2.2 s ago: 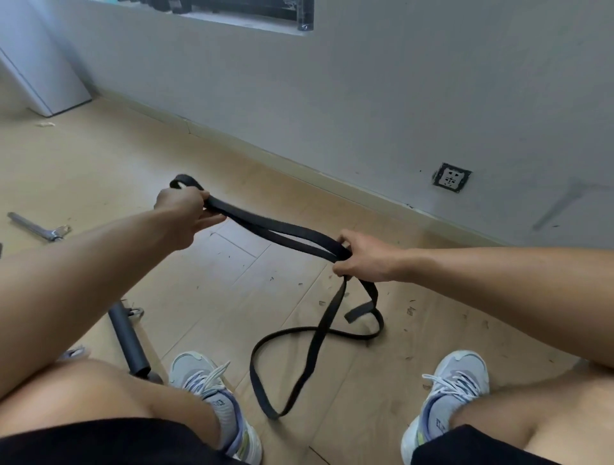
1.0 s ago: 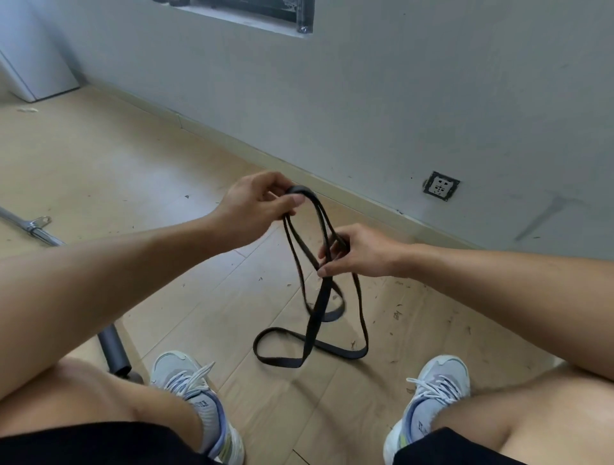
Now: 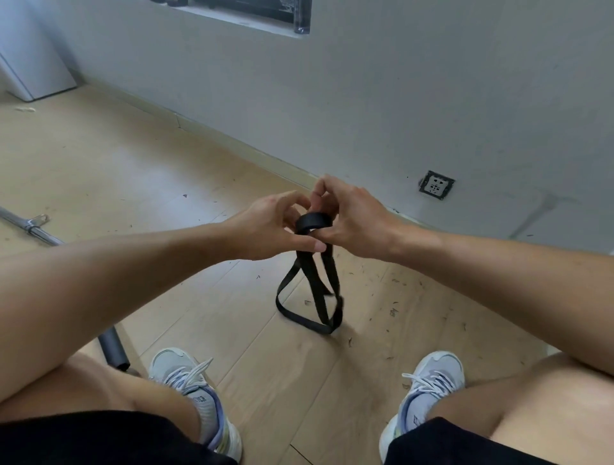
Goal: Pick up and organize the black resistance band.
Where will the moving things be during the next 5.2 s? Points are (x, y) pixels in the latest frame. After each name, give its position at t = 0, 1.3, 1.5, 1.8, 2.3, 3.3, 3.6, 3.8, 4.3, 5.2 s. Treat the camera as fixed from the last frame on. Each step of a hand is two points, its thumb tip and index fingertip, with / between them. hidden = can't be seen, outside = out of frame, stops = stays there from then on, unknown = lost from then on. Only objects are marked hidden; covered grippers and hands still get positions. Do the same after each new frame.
black resistance band: (313, 223) (317, 186) (313, 176) (302, 179) (306, 174) (324, 221) (324, 230) (332, 226) (341, 227) (315, 255)
left hand: (325, 250)/(317, 220) (311, 179)/(298, 184) (309, 170)/(296, 175) (297, 171)/(289, 175) (298, 170)/(292, 176) (346, 182)/(326, 186) (333, 159)/(321, 168) (299, 137)/(297, 150) (234, 211)/(227, 218) (317, 285)/(307, 263)
right hand: (308, 233)/(316, 210) (327, 223)/(332, 224) (326, 216)/(339, 224) (311, 255)/(315, 240) (313, 247)/(320, 231) (293, 258)/(289, 242) (299, 253)/(308, 243) (319, 249)/(322, 245) (349, 249)/(350, 238) (312, 286)/(314, 262)

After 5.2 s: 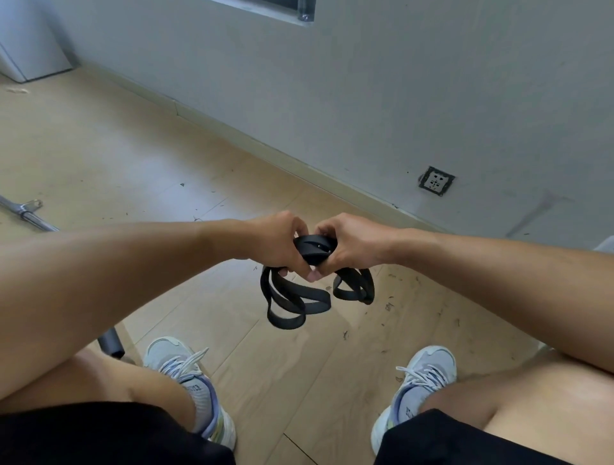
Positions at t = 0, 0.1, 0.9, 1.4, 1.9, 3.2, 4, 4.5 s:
black resistance band: (315, 247) (316, 246) (306, 256) (312, 251) (315, 252) (301, 241) (306, 231) (312, 229)
left hand: (315, 278)/(306, 255) (315, 278)/(303, 255) (309, 244)/(302, 252) (312, 277)/(300, 257) (307, 273)/(302, 256) (308, 254)/(297, 245) (294, 255)/(291, 237) (300, 237)/(299, 228)
right hand: (310, 278)/(313, 254) (312, 276)/(318, 244) (315, 282)/(326, 247) (313, 278)/(325, 257) (319, 279)/(325, 258) (314, 273)/(311, 254) (307, 243)/(308, 234) (314, 253)/(317, 243)

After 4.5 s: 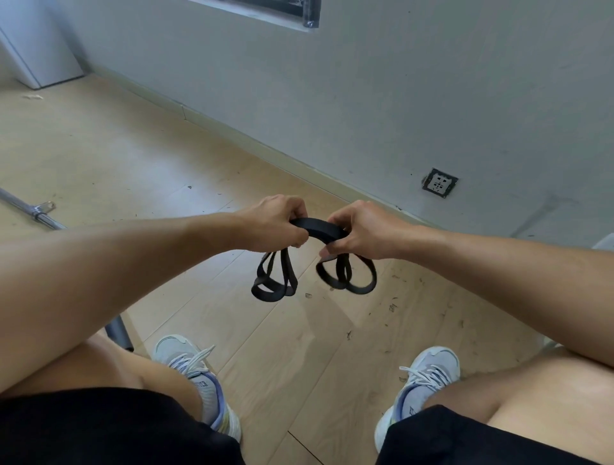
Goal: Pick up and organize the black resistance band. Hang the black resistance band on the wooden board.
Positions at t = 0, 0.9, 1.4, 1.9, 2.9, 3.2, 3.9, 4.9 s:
black resistance band: (317, 229) (315, 234) (311, 219) (267, 239) (310, 242) (315, 226) (336, 245) hidden
left hand: (305, 237)/(303, 228) (325, 225)/(305, 234) (311, 203)/(290, 217) (259, 224)/(243, 233) (323, 228)/(304, 241) (323, 241)/(304, 236) (326, 256)/(324, 250) unknown
right hand: (318, 252)/(321, 243) (328, 267)/(322, 266) (349, 260)/(346, 260) (341, 240)/(332, 249) (306, 269)/(301, 244) (313, 250)/(320, 241) (344, 255)/(344, 249) unknown

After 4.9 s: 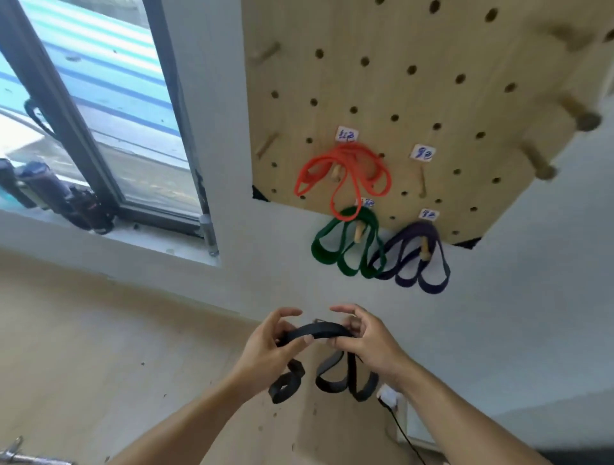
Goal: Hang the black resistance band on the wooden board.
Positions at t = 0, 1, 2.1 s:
black resistance band: (319, 331) (424, 180) (422, 169)
left hand: (310, 339)/(304, 317) (420, 174)/(406, 169) (412, 176)/(416, 156)
right hand: (327, 343)/(327, 310) (431, 190)/(439, 183) (422, 182)/(433, 169)

